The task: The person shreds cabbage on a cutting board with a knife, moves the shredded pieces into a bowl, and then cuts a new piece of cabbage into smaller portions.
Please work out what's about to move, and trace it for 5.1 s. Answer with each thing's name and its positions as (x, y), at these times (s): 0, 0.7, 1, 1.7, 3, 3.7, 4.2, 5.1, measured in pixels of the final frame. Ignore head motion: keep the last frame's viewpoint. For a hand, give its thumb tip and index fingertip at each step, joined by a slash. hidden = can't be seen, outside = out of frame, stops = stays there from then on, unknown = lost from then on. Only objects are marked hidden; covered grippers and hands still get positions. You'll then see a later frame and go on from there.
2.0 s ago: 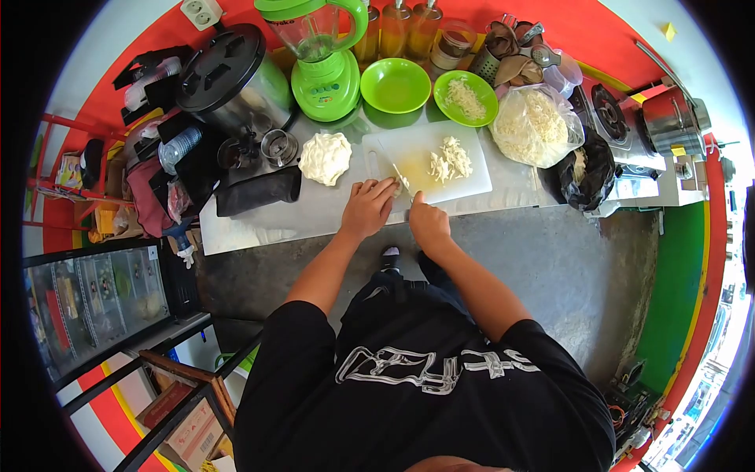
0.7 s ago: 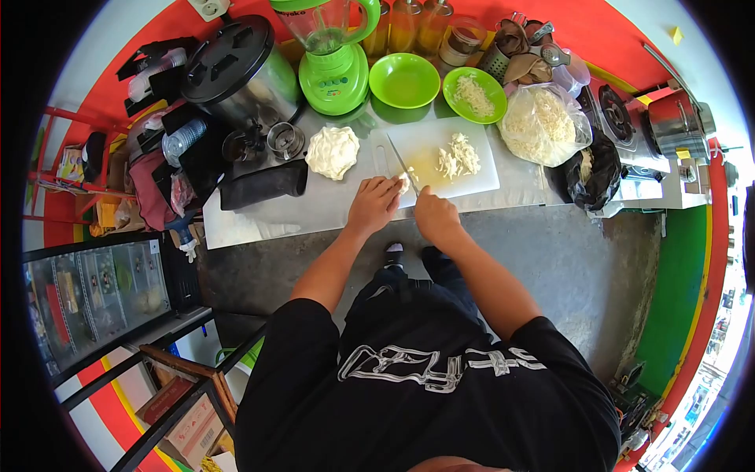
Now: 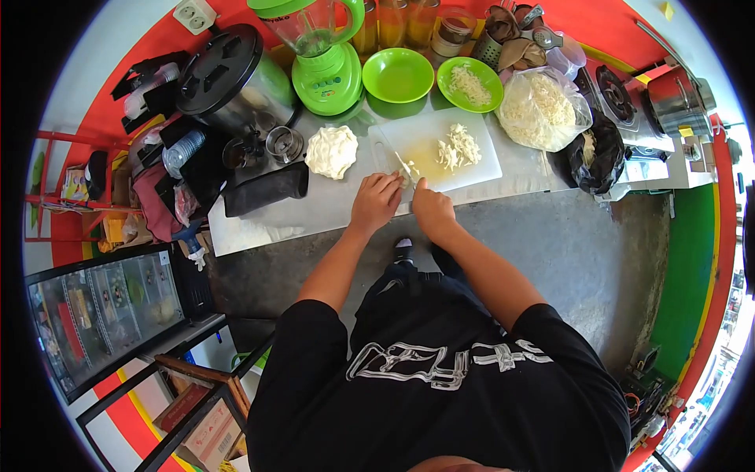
kitchen knife with black handle: (405, 168) (404, 165) (404, 169) (402, 165) (426, 171) (423, 165) (416, 163) (412, 159)
small piece of cabbage: (403, 178) (403, 178) (403, 178) (404, 179) (419, 173) (420, 174) (417, 173) (412, 170)
left hand: (399, 191)/(402, 179) (399, 190)/(402, 181) (399, 191)/(401, 182) (399, 191)/(402, 181) (418, 177)/(417, 171) stops
right hand: (421, 202)/(427, 192) (422, 199)/(426, 189) (420, 201)/(425, 192) (422, 198)/(427, 191) (443, 201)/(454, 199) (437, 194)/(447, 190) (431, 192)/(441, 187) (427, 193)/(438, 190)

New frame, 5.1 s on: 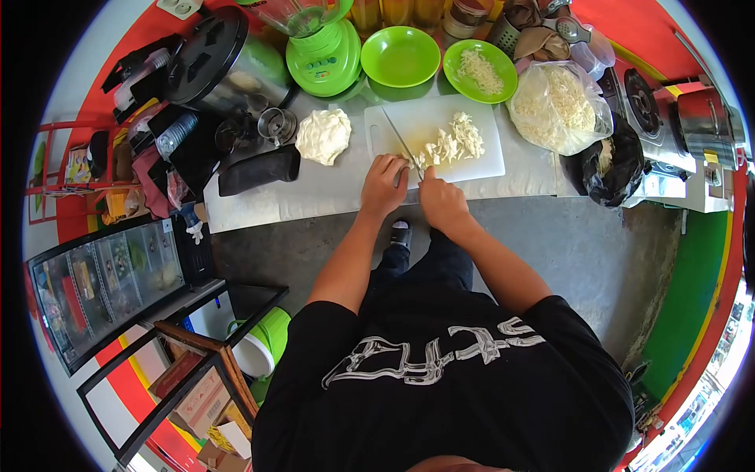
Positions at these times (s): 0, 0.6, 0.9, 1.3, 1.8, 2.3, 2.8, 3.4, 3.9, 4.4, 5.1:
left hand: (406, 170)/(407, 164) (404, 167)/(405, 161) (402, 166)/(399, 154) (403, 165)/(400, 153) (401, 166)/(399, 159) (401, 165)/(398, 151) (402, 166)/(400, 152) (400, 165)/(400, 154) (396, 164)/(399, 155) (397, 163)/(398, 154) (396, 162)/(393, 151)
right hand: (420, 187)/(433, 184) (421, 185)/(426, 178) (427, 191)/(435, 182) (431, 189)/(444, 183) (418, 196)/(427, 189) (426, 192)/(431, 183) (421, 179)/(426, 170) (418, 189)/(424, 182) (415, 192)/(421, 184) (417, 195)/(423, 187) (418, 190)/(424, 180)

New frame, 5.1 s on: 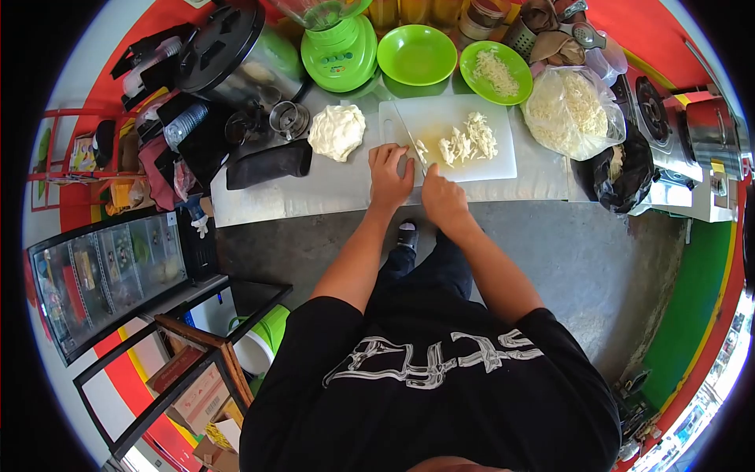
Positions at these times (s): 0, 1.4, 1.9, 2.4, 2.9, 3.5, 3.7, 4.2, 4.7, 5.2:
left hand: (410, 161)/(408, 149) (408, 160)/(402, 159) (407, 157)/(402, 160) (406, 157)/(402, 160) (406, 161)/(402, 162) (410, 168)/(409, 162) (411, 168)/(409, 164) stops

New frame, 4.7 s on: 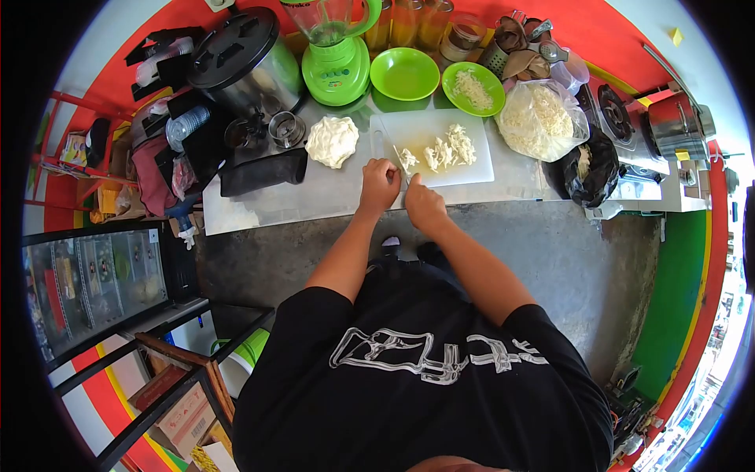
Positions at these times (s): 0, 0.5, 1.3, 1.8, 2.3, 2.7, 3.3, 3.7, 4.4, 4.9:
kitchen knife with black handle: (400, 159) (400, 160) (401, 156) (421, 174) (451, 167) (470, 163) (458, 158) (456, 154) (449, 150) (448, 149)
left hand: (397, 172)/(394, 173) (398, 172)/(395, 173) (398, 172)/(396, 173) (381, 167)/(381, 156) (380, 168)/(381, 156) (390, 166)/(392, 154) (448, 150)/(450, 148) (423, 152)/(421, 141) (383, 161)/(380, 152) (382, 160)/(381, 155)
right hand: (414, 200)/(420, 187) (418, 198)/(422, 188) (421, 191)/(426, 181) (435, 206)/(445, 199) (463, 196)/(471, 194) (478, 193)/(485, 191) (462, 188)/(472, 190) (461, 187)/(468, 187) (454, 180)/(461, 175) (449, 183)/(459, 172)

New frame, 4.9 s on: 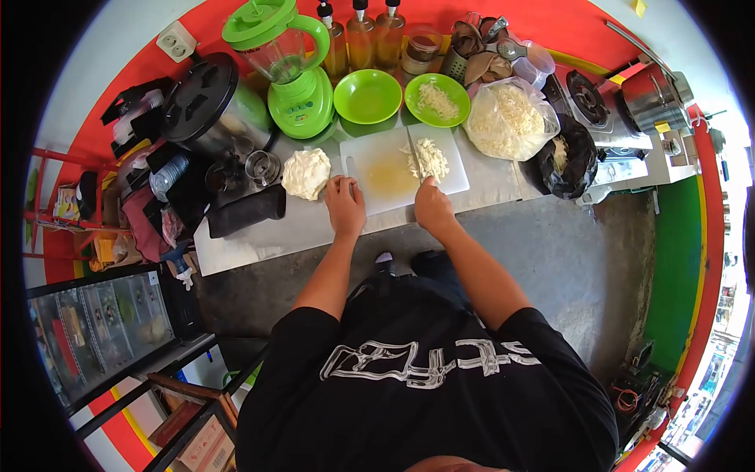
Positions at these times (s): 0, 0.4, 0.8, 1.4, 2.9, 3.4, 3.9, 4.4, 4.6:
kitchen knife with black handle: (418, 165) (414, 169) (412, 172) (411, 172) (438, 158) stops
left hand: (356, 187)/(353, 182) (355, 186)/(353, 182) (356, 187)/(353, 183) (356, 186)/(353, 182) (357, 185)/(356, 180) (358, 190)/(355, 180) (355, 196)/(343, 181) (356, 202)/(341, 193) (355, 203)/(340, 202)
right hand: (423, 199)/(432, 186) (420, 205)/(429, 194) (416, 208)/(424, 200) (417, 209)/(423, 199) (467, 182)/(467, 177) (467, 178)/(467, 172) (466, 173)/(465, 166) stops

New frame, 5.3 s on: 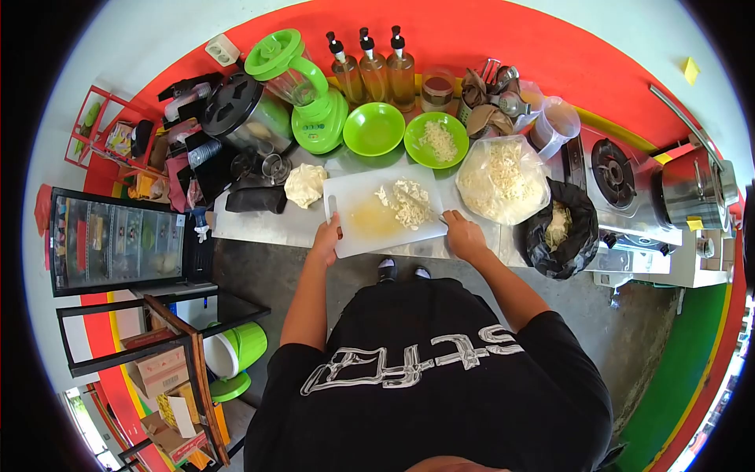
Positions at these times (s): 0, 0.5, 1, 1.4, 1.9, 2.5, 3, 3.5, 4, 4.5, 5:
kitchen knife with black handle: (429, 206) (415, 201) (388, 184) (389, 189) (371, 185) (423, 173) (442, 165) (440, 162) (388, 148) (401, 139) (411, 137)
white plastic cutting board: (385, 210) (364, 213) (343, 193) (366, 171) (378, 152) (375, 145) (378, 144) (377, 140) (378, 134) stops
pile of shredded cabbage: (408, 204) (387, 207) (362, 176) (390, 156) (405, 140) (406, 132) (420, 128) (438, 133) stops
left hand: (336, 214)/(346, 222) (310, 221)/(325, 226) (292, 218)/(309, 214) (318, 184)/(332, 189) (330, 157)/(345, 162) (330, 147)/(345, 154) (339, 154)/(352, 157) (344, 144)/(356, 155) (348, 132)/(358, 149) (349, 130)/(359, 146) (344, 133)/(352, 148)
right hand: (454, 228)/(449, 218) (436, 224)/(436, 213) (417, 211)/(416, 198) (413, 217)/(414, 208) (392, 217)/(394, 218) (445, 202)/(446, 199) (464, 195)/(466, 194) (453, 189)/(453, 187) (401, 176)/(400, 182) (411, 165)/(412, 167) (421, 166)/(423, 168)

